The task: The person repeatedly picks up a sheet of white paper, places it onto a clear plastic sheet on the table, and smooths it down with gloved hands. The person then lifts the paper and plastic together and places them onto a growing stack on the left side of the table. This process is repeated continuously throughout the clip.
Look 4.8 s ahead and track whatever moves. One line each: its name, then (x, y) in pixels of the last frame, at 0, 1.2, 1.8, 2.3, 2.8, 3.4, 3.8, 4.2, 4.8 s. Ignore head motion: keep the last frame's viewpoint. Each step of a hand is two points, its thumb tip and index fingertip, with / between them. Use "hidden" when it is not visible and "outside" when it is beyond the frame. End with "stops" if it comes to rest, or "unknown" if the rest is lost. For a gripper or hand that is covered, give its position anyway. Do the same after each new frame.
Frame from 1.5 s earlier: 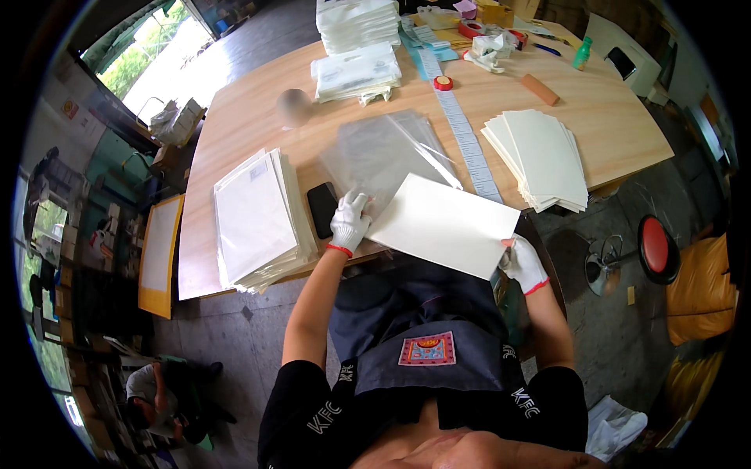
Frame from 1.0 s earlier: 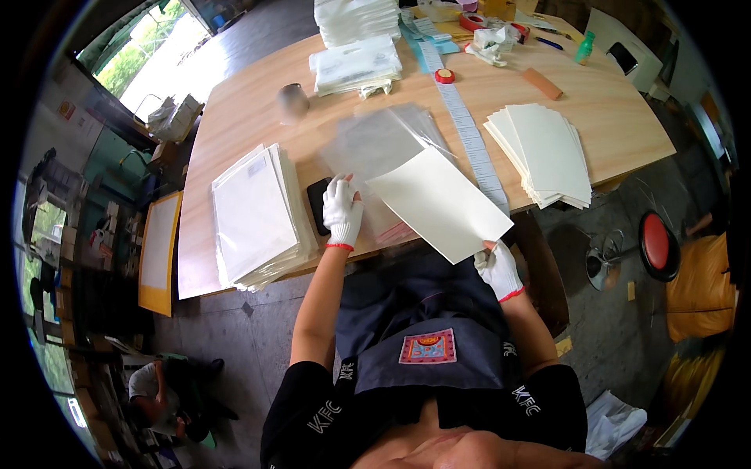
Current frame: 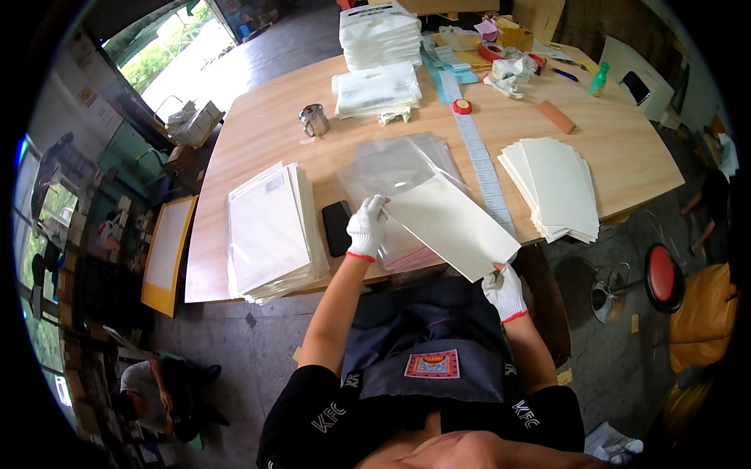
white paper sheet: (451, 225) (419, 222) (410, 219) (408, 221) (407, 222) (408, 226) (402, 234) stops
clear plastic sleeve: (405, 196) (415, 222) (407, 222) (407, 224) (405, 225) (406, 229) (398, 236) stops
long blue strip of labels: (482, 164) (482, 164) (482, 164) (482, 164) (482, 164) (482, 164) (482, 164) (482, 164) (489, 204)
left hand: (380, 214)/(386, 203) (415, 297)/(421, 296) (383, 294)/(390, 297) (376, 290)/(383, 293) (373, 288)/(379, 292) (388, 293)/(383, 293) (368, 288)/(364, 289) (364, 285)/(370, 281) (471, 283)/(475, 282)
right hand: (495, 261)/(493, 258) (446, 293)/(434, 285) (430, 275)/(430, 257) (387, 294)/(392, 290) (497, 258)/(494, 263) (466, 275)/(465, 263) (461, 260)/(469, 262) (450, 276)/(456, 262) (513, 295)/(523, 293)

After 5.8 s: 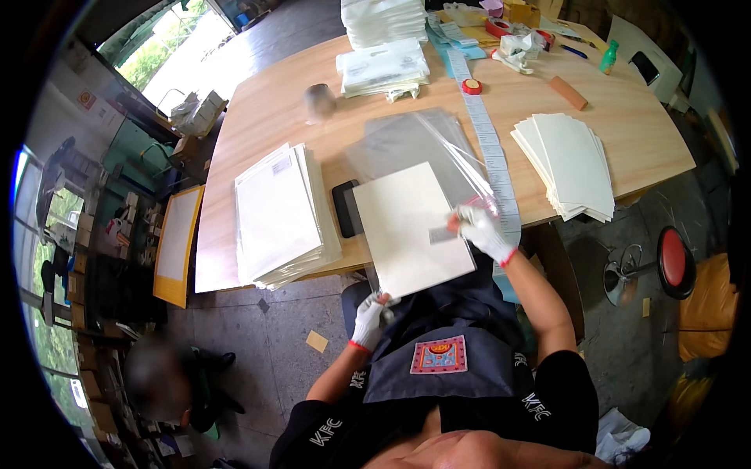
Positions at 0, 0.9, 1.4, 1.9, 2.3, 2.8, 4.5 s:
white paper sheet: (413, 230) (409, 245) (275, 218) stops
white paper sheet: hidden (573, 162) (573, 162) (573, 162) (578, 165) (562, 172) (443, 228)
clear plastic sleeve: (411, 231) (405, 246) (273, 219) stops
clear plastic sleeve: hidden hidden (423, 177) (423, 177) (423, 177) (414, 182) (425, 203)
small printed label: (442, 234) (423, 201) (281, 170) stops
left hand: (384, 293)/(387, 298) (375, 296)/(377, 281) (245, 279)/(235, 265) (310, 315)/(302, 303) (343, 301)/(336, 287) (407, 243)/(406, 218) (434, 270)/(441, 262)
right hand: (456, 227)/(451, 228) (461, 288)/(460, 289) (315, 237)/(335, 242) (560, 209)/(556, 212) (562, 198)/(557, 200) (562, 213)/(556, 221) (481, 270)/(476, 262)

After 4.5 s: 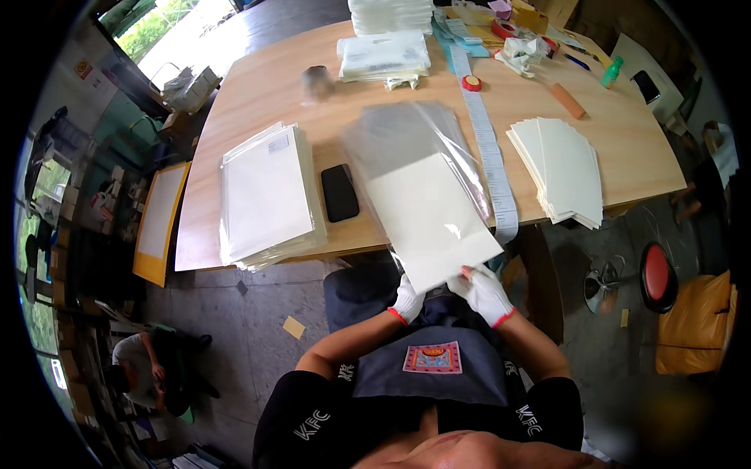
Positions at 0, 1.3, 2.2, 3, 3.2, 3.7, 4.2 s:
white paper sheet: (433, 220) (414, 196) (404, 206) (409, 207) (409, 207) (399, 235) (388, 228)
clear plastic sleeve: (417, 193) (413, 199) (400, 208) (405, 208) (405, 208) (397, 236) (386, 230)
long blue strip of labels: (490, 152) (490, 152) (493, 162) (502, 178) (487, 165) stops
small printed label: hidden hidden hidden (503, 266) (495, 251) (417, 185) (409, 182)
left hand: (419, 261)/(428, 255) (375, 271)/(376, 272) (366, 264)/(365, 261) (487, 267)/(489, 267) (448, 277)/(453, 276) (371, 294)/(372, 298) (360, 277)/(365, 266)
right hand: (468, 265)/(463, 257) (552, 300)/(553, 293) (501, 234)/(508, 234) (513, 281)/(518, 275) (508, 253)/(511, 249) (420, 176)/(421, 177) (454, 247)/(467, 253)

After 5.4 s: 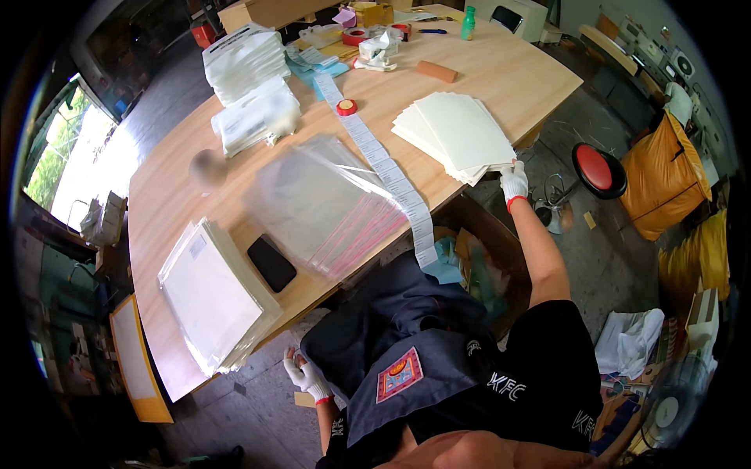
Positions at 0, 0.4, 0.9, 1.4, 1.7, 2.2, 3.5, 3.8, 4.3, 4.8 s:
white paper sheet: (466, 131) (459, 129) (421, 146) (380, 226) (367, 233) (350, 245) (331, 240) (330, 240) (331, 248) (330, 248)
clear plastic sleeve: (326, 205) (326, 205) (314, 214) (309, 210) (312, 215) (335, 235) (332, 243) (331, 243) (330, 251) (328, 251)
left hand: (300, 358)/(292, 347) (328, 307)/(325, 297) (321, 254)/(315, 239) (295, 249)/(297, 240) (316, 255)/(298, 243) (375, 287)/(377, 281) (340, 318)/(343, 320) (345, 313)/(344, 309) (328, 311)/(322, 311) (404, 271)/(406, 265)
right hand: (507, 168)/(511, 162) (500, 143)/(497, 147) (484, 152)/(477, 150) (436, 225)/(428, 221) (425, 241)/(418, 240) (406, 256)/(398, 254) (507, 243)/(511, 240) (427, 252)/(420, 237) (398, 240)/(407, 236) (444, 240)/(447, 234)

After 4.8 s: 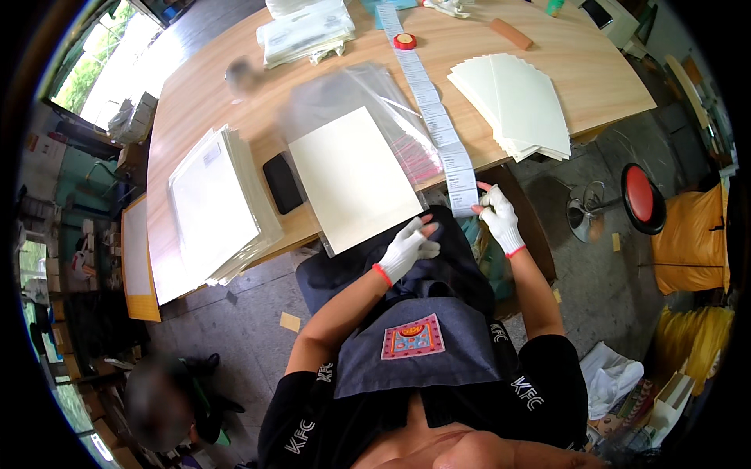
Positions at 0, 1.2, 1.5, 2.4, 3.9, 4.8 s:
white paper sheet: (354, 179) (357, 209) (354, 209) (209, 206) stops
white paper sheet: hidden (520, 101) (520, 101) (520, 101) (539, 83) (404, 175)
clear plastic sleeve: (352, 182) (356, 210) (353, 210) (207, 207) stops
clear plastic sleeve: hidden hidden hidden (354, 134) (354, 134) (340, 142)
long blue strip of labels: (442, 131) (434, 113) stops
small printed label: hidden (365, 152) (356, 150) (204, 149) stops
left hand: (424, 227)/(429, 220) (339, 279)/(343, 283) (334, 279)/(338, 279) (203, 289)/(190, 281) (346, 185)/(340, 167) (322, 184)/(328, 170)
right hand: (476, 208)/(481, 204) (364, 143)/(366, 140) (369, 134)/(374, 120) (272, 200)/(283, 206) (552, 118)/(548, 117) (460, 201)/(454, 201)

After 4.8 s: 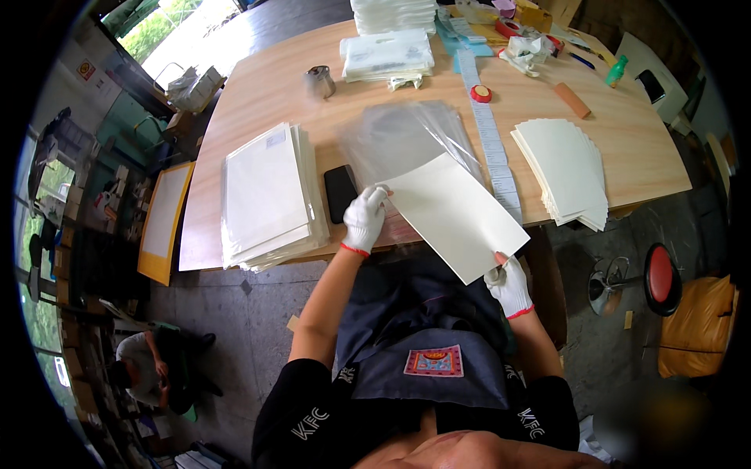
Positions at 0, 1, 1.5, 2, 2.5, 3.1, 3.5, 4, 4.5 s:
white paper sheet: (455, 216) (400, 189) (398, 191) (411, 195) (411, 202) (406, 205) (406, 205) (406, 205) (409, 240)
clear plastic sleeve: (406, 171) (396, 194) (395, 194) (408, 199) (407, 204) (401, 206) (401, 206) (401, 206) (404, 241)
long blue strip of labels: (495, 158) (495, 158) (495, 158) (495, 158) (495, 158) (497, 174) (495, 188) (494, 166) (494, 166)
small printed label: hidden hidden hidden hidden hidden hidden (499, 273) (488, 263) (421, 185)
left hand: (378, 205)/(388, 193) (406, 270)/(410, 269) (390, 265)/(396, 271) (383, 273)/(389, 278) (386, 267)/(382, 263) (388, 277)/(393, 275) (489, 266)/(490, 268) (430, 263)/(434, 267) (370, 300)/(372, 303)
right hand: (499, 251)/(494, 250) (432, 258)/(421, 259) (397, 271)/(402, 265) (543, 306)/(547, 304) (464, 244)/(470, 235) (512, 246)/(520, 237) (507, 278)/(512, 270) (501, 264)/(504, 259) (427, 177)/(428, 179)

